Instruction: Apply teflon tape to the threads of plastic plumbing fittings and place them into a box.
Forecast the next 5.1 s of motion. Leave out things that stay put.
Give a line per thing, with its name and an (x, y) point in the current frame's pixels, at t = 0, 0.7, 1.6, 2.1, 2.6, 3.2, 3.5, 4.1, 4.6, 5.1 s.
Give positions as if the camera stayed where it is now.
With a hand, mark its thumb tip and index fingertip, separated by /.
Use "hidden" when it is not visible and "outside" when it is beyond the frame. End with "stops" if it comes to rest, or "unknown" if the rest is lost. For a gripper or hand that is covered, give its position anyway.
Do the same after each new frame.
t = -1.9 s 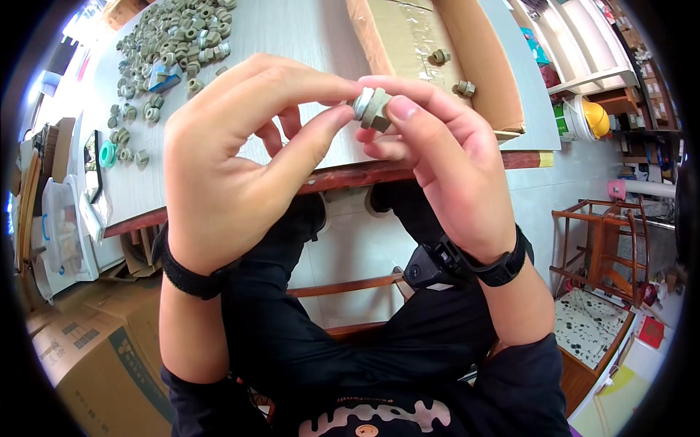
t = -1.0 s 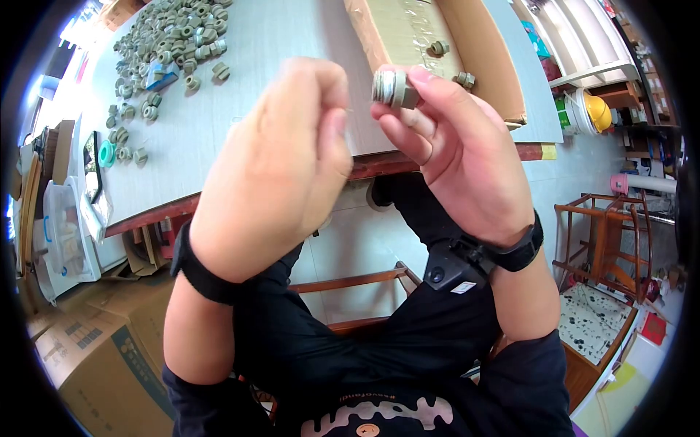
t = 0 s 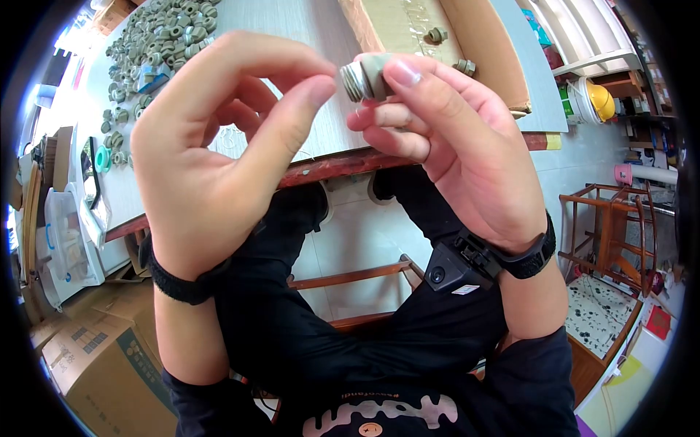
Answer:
grey threaded plastic pipe fitting: (366, 80) (368, 93) (347, 117) (349, 114) (348, 103) (341, 111) (336, 119) (358, 106) (390, 89) (379, 94)
left hand: (308, 90)/(314, 61) (314, 114)/(330, 82) (294, 113)/(303, 96) (309, 119)/(320, 109) (314, 125)/(320, 99) (301, 120)/(309, 100) (300, 125)/(307, 114) (306, 142)/(309, 130) (307, 115)/(317, 86) (339, 113)/(340, 92)
right hand: (410, 68)/(363, 66) (394, 73)/(399, 104) (374, 102)/(378, 118) (365, 104)/(379, 119) (382, 86)/(379, 119) (366, 101)/(365, 126) (358, 104)/(331, 101) (388, 78)/(347, 93) (425, 70)/(364, 85) (413, 76)/(360, 89)

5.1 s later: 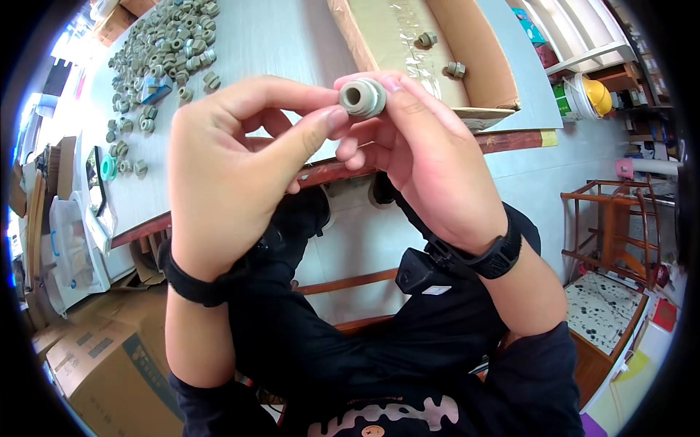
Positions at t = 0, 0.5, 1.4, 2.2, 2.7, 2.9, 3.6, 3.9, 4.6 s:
grey threaded plastic pipe fitting: (362, 98) (345, 128) (354, 90) (349, 94) (327, 103) (313, 106) (295, 105) (286, 113) (283, 111)
short white teflon tape strand: (338, 107) (316, 92) hidden hidden (234, 136) (248, 137) (245, 130) hidden hidden
left hand: (326, 117)/(326, 98) (297, 87)/(295, 84) (277, 78)/(273, 110) (271, 112)/(271, 110) (225, 140)/(215, 131) (241, 137)/(236, 128) (228, 107)/(227, 89) (258, 146)/(254, 100) (246, 139)/(244, 107)
right hand: (392, 79)/(345, 95) (369, 100)/(320, 121) (384, 92)/(359, 73) (368, 104)/(356, 78) (341, 109)/(336, 91) (327, 111)/(320, 93) (308, 115)/(301, 87) (305, 127)/(293, 91) (297, 139)/(294, 89)

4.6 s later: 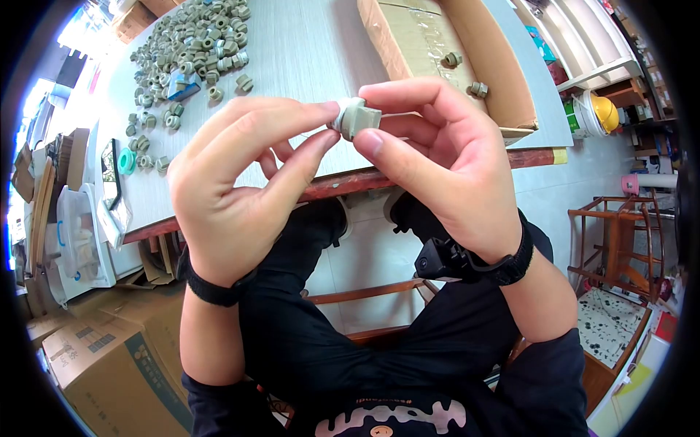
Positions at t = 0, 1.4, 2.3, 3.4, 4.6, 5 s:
grey threaded plastic pipe fitting: (355, 118) (360, 119) (359, 149) (366, 146) (362, 145) (371, 130)
left hand: (311, 141)/(318, 109) (311, 143)/(315, 116) (313, 162)/(319, 141) (341, 155)/(335, 147) (335, 142)/(336, 137) (348, 142)/(341, 130)
right hand: (371, 145)/(365, 99) (383, 125)/(373, 104) (378, 132)/(361, 134) (369, 144)/(371, 139) (377, 161)/(356, 116) (389, 141)/(364, 104)

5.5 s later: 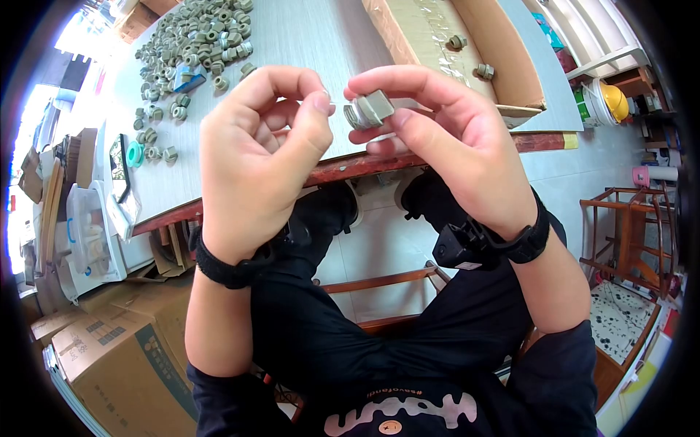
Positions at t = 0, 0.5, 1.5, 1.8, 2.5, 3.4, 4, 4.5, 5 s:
grey threaded plastic pipe fitting: (369, 110) (369, 113) (361, 129) (395, 69) (387, 87) (387, 81) (365, 111) (380, 87) (364, 117)
long white teflon tape strand: (331, 99) (326, 97) (309, 112) (360, 97) (363, 93) (370, 105) (321, 85) (334, 108) (299, 92)
left hand: (321, 96)/(322, 95) (303, 77)/(322, 79) (272, 72)/(289, 74) (298, 87)/(306, 87) (348, 105)/(353, 105) (338, 102)/(337, 111) (321, 92)/(326, 88) (316, 85)/(327, 89) (282, 69)/(301, 69)
right hand: (396, 115)/(358, 81) (383, 130)/(359, 85) (376, 146)/(351, 94) (430, 76)/(393, 44) (396, 99)/(382, 68) (409, 93)/(400, 51) (375, 134)/(373, 84) (405, 102)/(393, 64) (371, 139)/(368, 98)

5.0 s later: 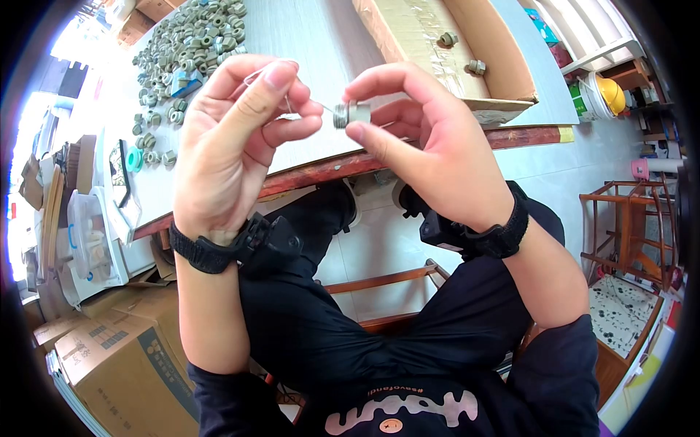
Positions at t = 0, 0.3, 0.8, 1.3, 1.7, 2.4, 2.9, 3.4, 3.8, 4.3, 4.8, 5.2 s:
grey threaded plastic pipe fitting: (351, 115) (340, 147) (388, 62) (370, 87) (371, 88) (378, 92) (364, 95) (375, 89) (364, 106) (383, 86) (378, 89) (403, 80)
long white teflon tape strand: (287, 93) (276, 88) (317, 113) (307, 124) (303, 131) (294, 137) (302, 140) (295, 128) (302, 142) (295, 151) (307, 159) (336, 167)
left hand: (269, 72)/(288, 71) (286, 72)/(292, 66) (348, 110)/(338, 90) (342, 110)/(344, 68) (341, 113)/(340, 63) (333, 111)/(339, 85) (326, 124)/(329, 107) (334, 112)/(344, 76) (321, 117)/(321, 111) (339, 116)/(338, 70) (345, 108)/(344, 102) (362, 125)/(369, 119)
right hand: (358, 135)/(354, 96) (352, 163)/(341, 124) (415, 70)/(397, 46) (400, 92)/(370, 62) (409, 92)/(373, 68) (388, 116)/(389, 78) (379, 121)/(381, 83) (389, 114)/(390, 74) (378, 129)/(376, 92) (407, 93)/(401, 80) (401, 97)/(402, 90) (440, 62)/(397, 71)

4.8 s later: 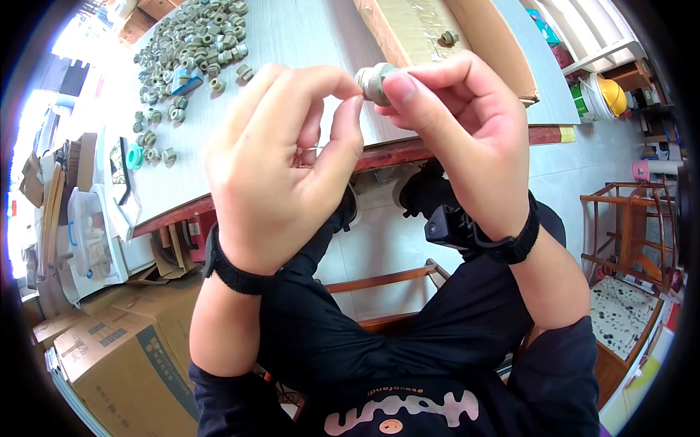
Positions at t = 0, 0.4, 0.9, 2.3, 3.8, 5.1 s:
grey threaded plastic pipe fitting: (377, 84) (402, 75) (419, 78) (391, 78) stops
long white teflon tape strand: (305, 154) (334, 162) (315, 129) (281, 115) (281, 115) hidden
left hand: (344, 103)/(342, 96) (361, 120)/(368, 114) (313, 87)/(316, 89) (290, 84)/(288, 76) (263, 72)/(267, 69) (368, 104)/(365, 53)
right hand: (400, 92)/(401, 85) (440, 57)/(397, 67) (441, 50)/(409, 87) (413, 59)/(389, 82) (410, 80)/(390, 61) (411, 103)/(402, 50)

